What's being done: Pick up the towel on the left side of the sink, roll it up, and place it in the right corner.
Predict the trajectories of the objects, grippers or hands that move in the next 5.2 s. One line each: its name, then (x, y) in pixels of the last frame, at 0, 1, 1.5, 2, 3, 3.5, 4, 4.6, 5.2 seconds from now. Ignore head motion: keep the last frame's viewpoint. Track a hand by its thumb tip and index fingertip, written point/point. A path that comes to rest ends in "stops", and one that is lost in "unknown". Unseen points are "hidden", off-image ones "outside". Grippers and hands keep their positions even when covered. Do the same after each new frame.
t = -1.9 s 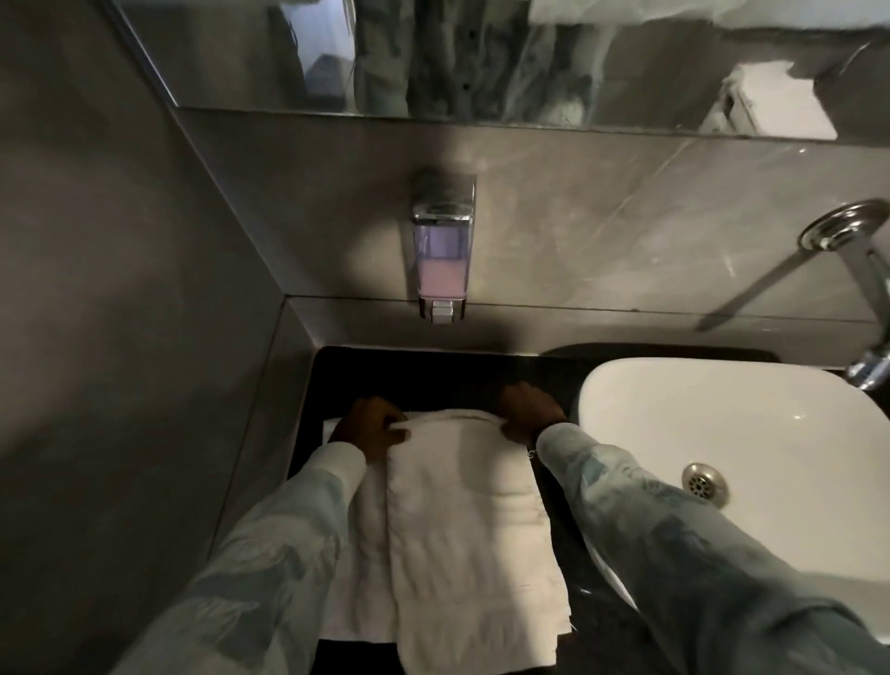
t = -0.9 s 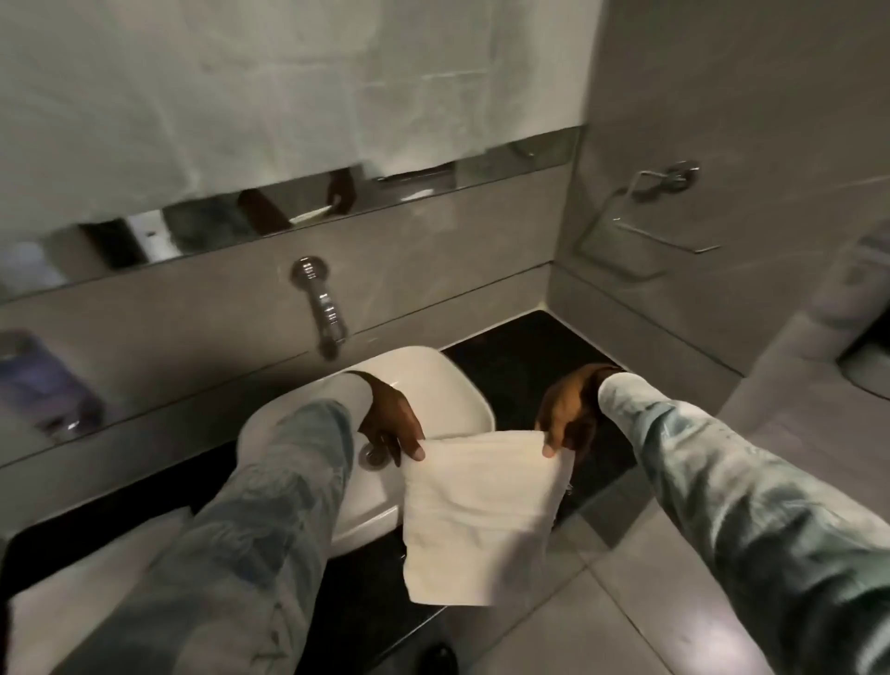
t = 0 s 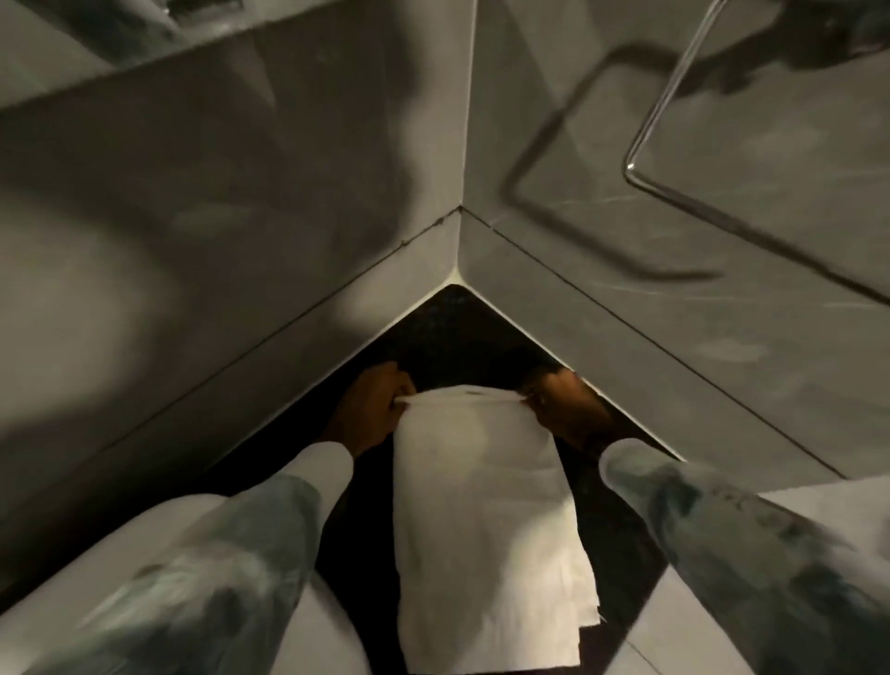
white hand towel: (489, 532) (486, 536) (487, 537) (486, 548) (487, 572) (482, 610) (499, 662) outside (490, 420)
left hand: (399, 409)/(400, 408) (414, 424)/(412, 427) (409, 433)/(410, 421) (411, 453)/(410, 451) (416, 506)/(418, 481) (423, 582)/(430, 534) (445, 667)/(443, 609) outside/(462, 616) (460, 400)/(477, 373)
right hand: (531, 402)/(524, 393) (538, 435)/(522, 418) (517, 430)/(517, 414) (519, 464)/(526, 463) (507, 505)/(522, 495) (526, 597)/(523, 574) outside/(537, 625) outside/(539, 653) (501, 453)/(522, 402)

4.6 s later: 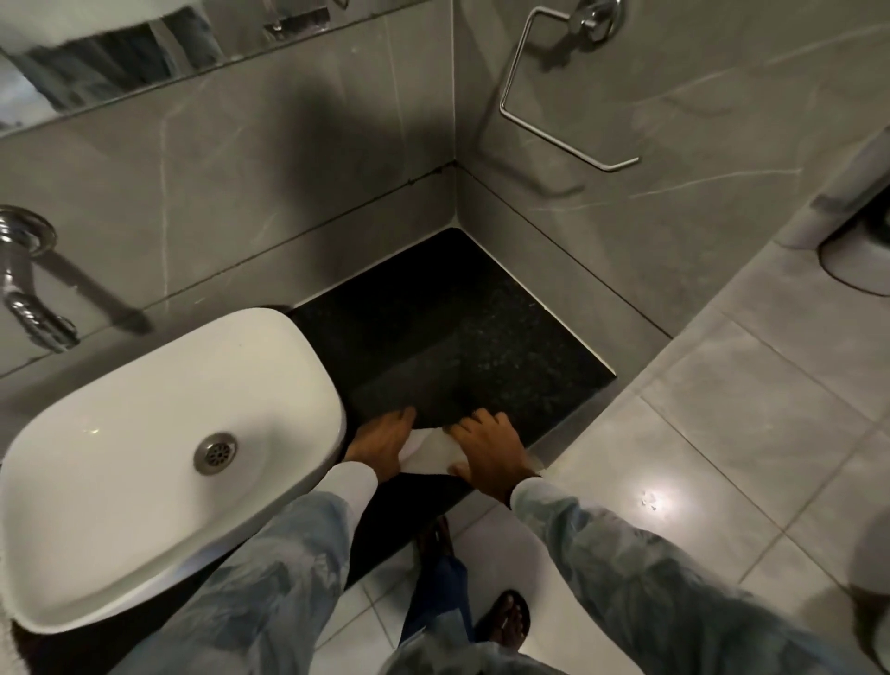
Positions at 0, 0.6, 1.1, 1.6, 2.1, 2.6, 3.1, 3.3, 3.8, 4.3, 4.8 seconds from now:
white hand towel: (430, 451) (452, 305) (452, 266) stops
white hand towel: hidden hidden hidden hidden outside outside outside outside outside outside (417, 497)
left hand: (403, 458)/(408, 408) (433, 288)/(449, 274) (451, 235)/(453, 238) (405, 275)/(400, 244) (160, 416)/(131, 374) outside outside outside outside outside (362, 424)/(374, 412)
right hand: (450, 469)/(450, 430) (455, 324)/(478, 298) (447, 277)/(469, 264) (443, 292)/(472, 252) (235, 388)/(259, 318) outside outside outside outside (152, 639)/(158, 603) (487, 451)/(489, 427)

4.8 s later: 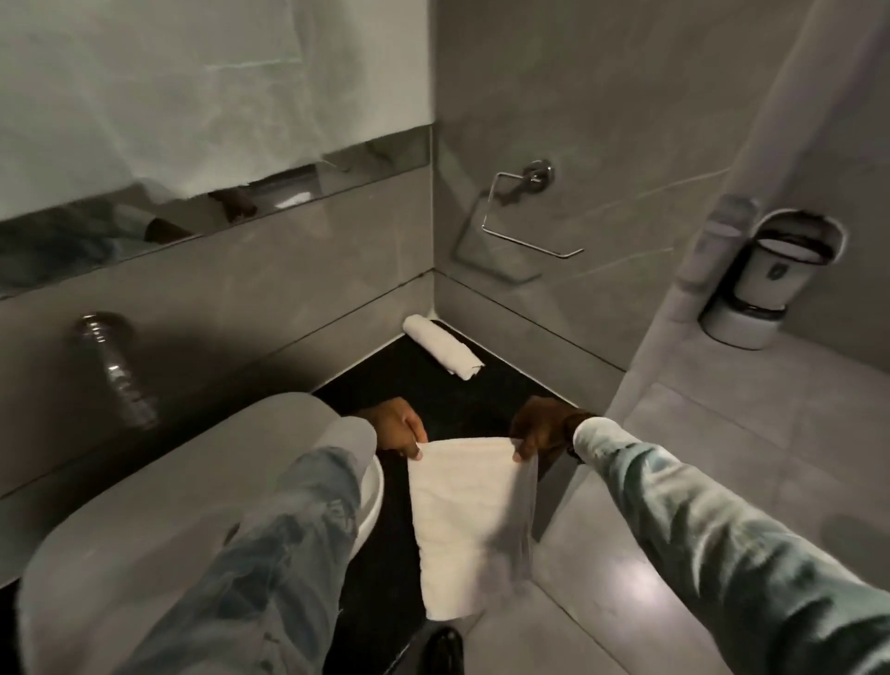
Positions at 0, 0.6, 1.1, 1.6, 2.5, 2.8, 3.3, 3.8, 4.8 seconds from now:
white hand towel: (470, 522) (460, 463) (459, 465) (458, 470) (461, 462) (460, 461) (461, 462) (459, 465) (451, 481)
left hand: (415, 463)/(422, 452) (414, 399)/(418, 397) (423, 399)/(422, 402) (425, 402)/(431, 400) (434, 407)/(438, 400) (424, 424)/(437, 413) (431, 421)/(440, 408) (434, 421)/(438, 418) (426, 467)/(437, 445)
right hand: (522, 466)/(517, 450) (494, 404)/(494, 403) (489, 405)/(497, 411) (491, 418)/(490, 410) (494, 421)/(494, 413) (496, 440)/(488, 424) (492, 424)/(493, 424) (487, 450)/(488, 448) (472, 476)/(476, 469)

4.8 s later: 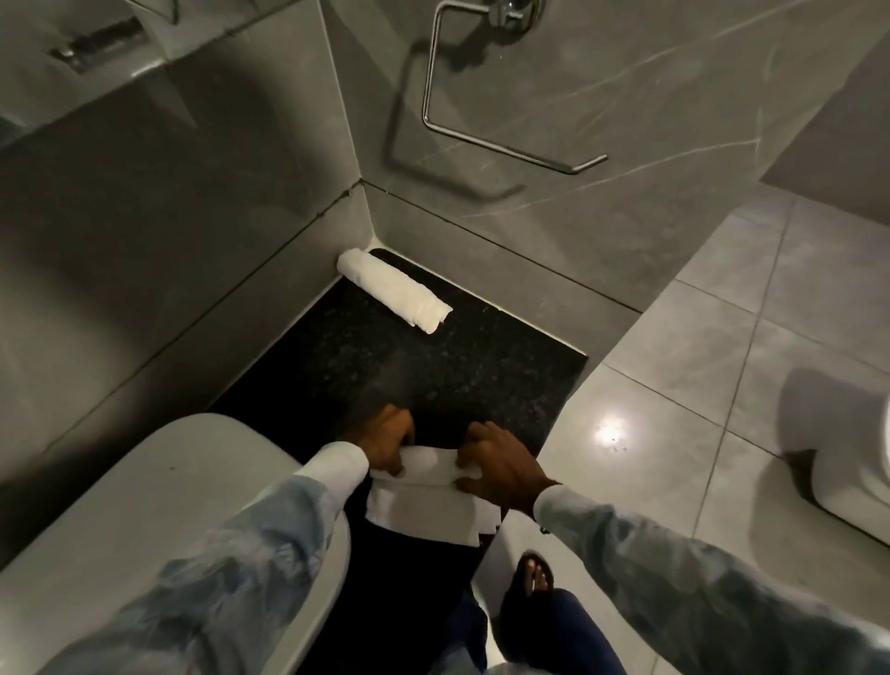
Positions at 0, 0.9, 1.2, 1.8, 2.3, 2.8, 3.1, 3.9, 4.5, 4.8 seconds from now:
white hand towel: (432, 490) (464, 471) (454, 476) (451, 496) (460, 499) (379, 337) (357, 310) stops
left hand: (398, 475)/(408, 438) (427, 478)/(437, 447) (427, 475)/(431, 443) (421, 512)/(427, 477) (423, 512)/(439, 465) (348, 347)/(361, 321) (355, 280)/(356, 266) (337, 341)/(314, 306) outside outside
right hand: (458, 480)/(461, 465) (496, 482)/(492, 458) (492, 496)/(489, 471) (487, 522)/(477, 483) (489, 530)/(484, 470) (394, 366)/(401, 320) (367, 328)/(373, 304) (394, 351)/(405, 294) outside/(69, 609) outside

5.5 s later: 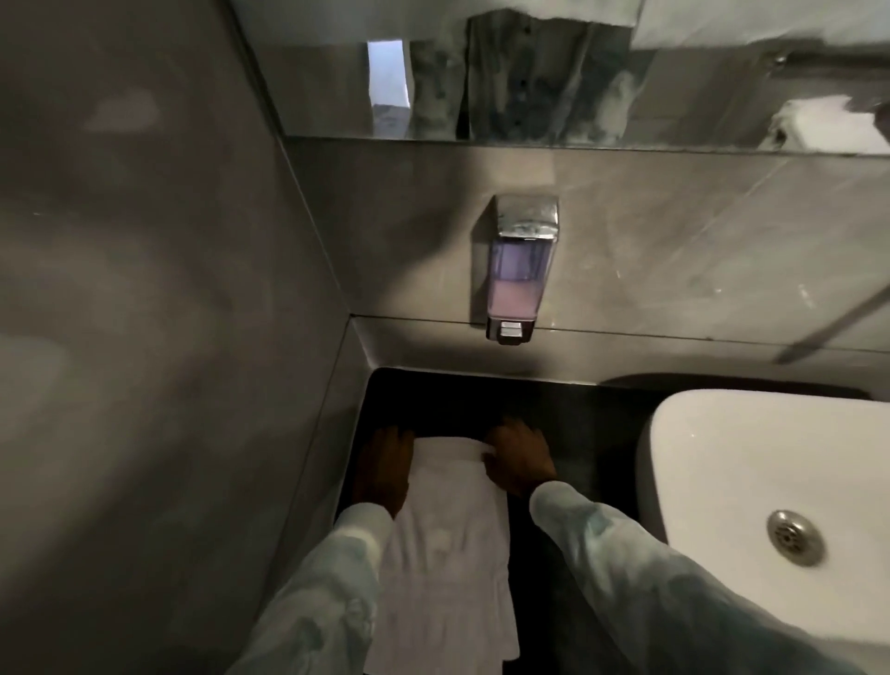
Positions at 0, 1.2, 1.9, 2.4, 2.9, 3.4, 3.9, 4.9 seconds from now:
white hand towel: (445, 557) outside outside outside outside outside outside outside
left hand: (387, 479)/(405, 446) outside outside outside outside outside outside outside
right hand: (487, 456)/(489, 436) outside outside outside outside outside outside outside

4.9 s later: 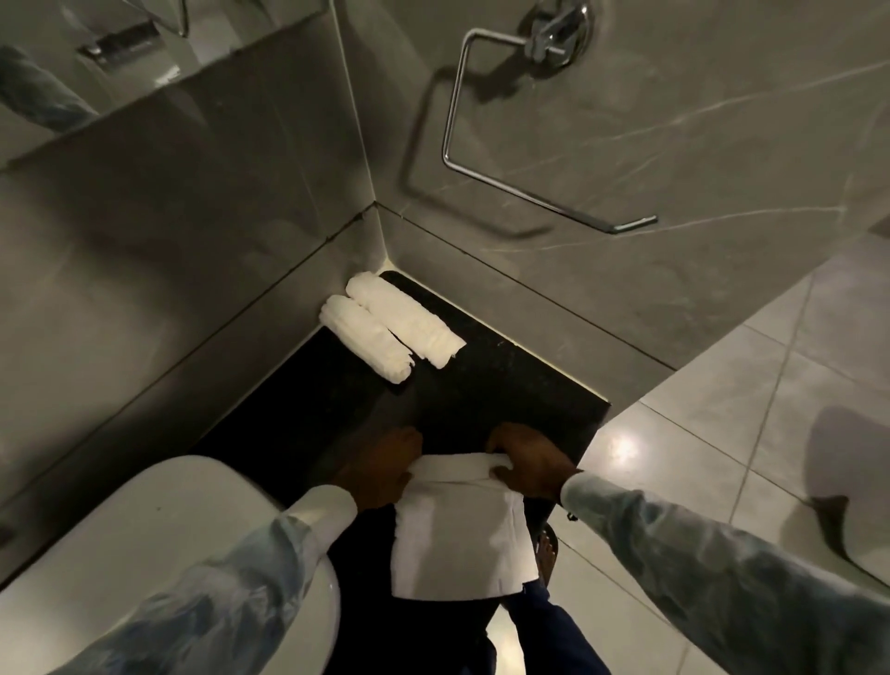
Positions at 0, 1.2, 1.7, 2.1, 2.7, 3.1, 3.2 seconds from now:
white hand towel: (460, 526) (454, 504) (455, 518) (457, 522) (470, 549) (467, 566) (468, 568)
left hand: (408, 471)/(415, 450) (409, 471)/(418, 439) (416, 480)/(417, 475) (419, 504)/(425, 475) (427, 554)/(431, 526) (429, 580)/(430, 538) (428, 587)/(431, 531)
right hand: (493, 471)/(490, 449) (483, 479)/(479, 451) (488, 495)/(486, 480) (486, 513)/(484, 477) (484, 559)/(492, 519) (500, 590)/(494, 542) (502, 590)/(495, 540)

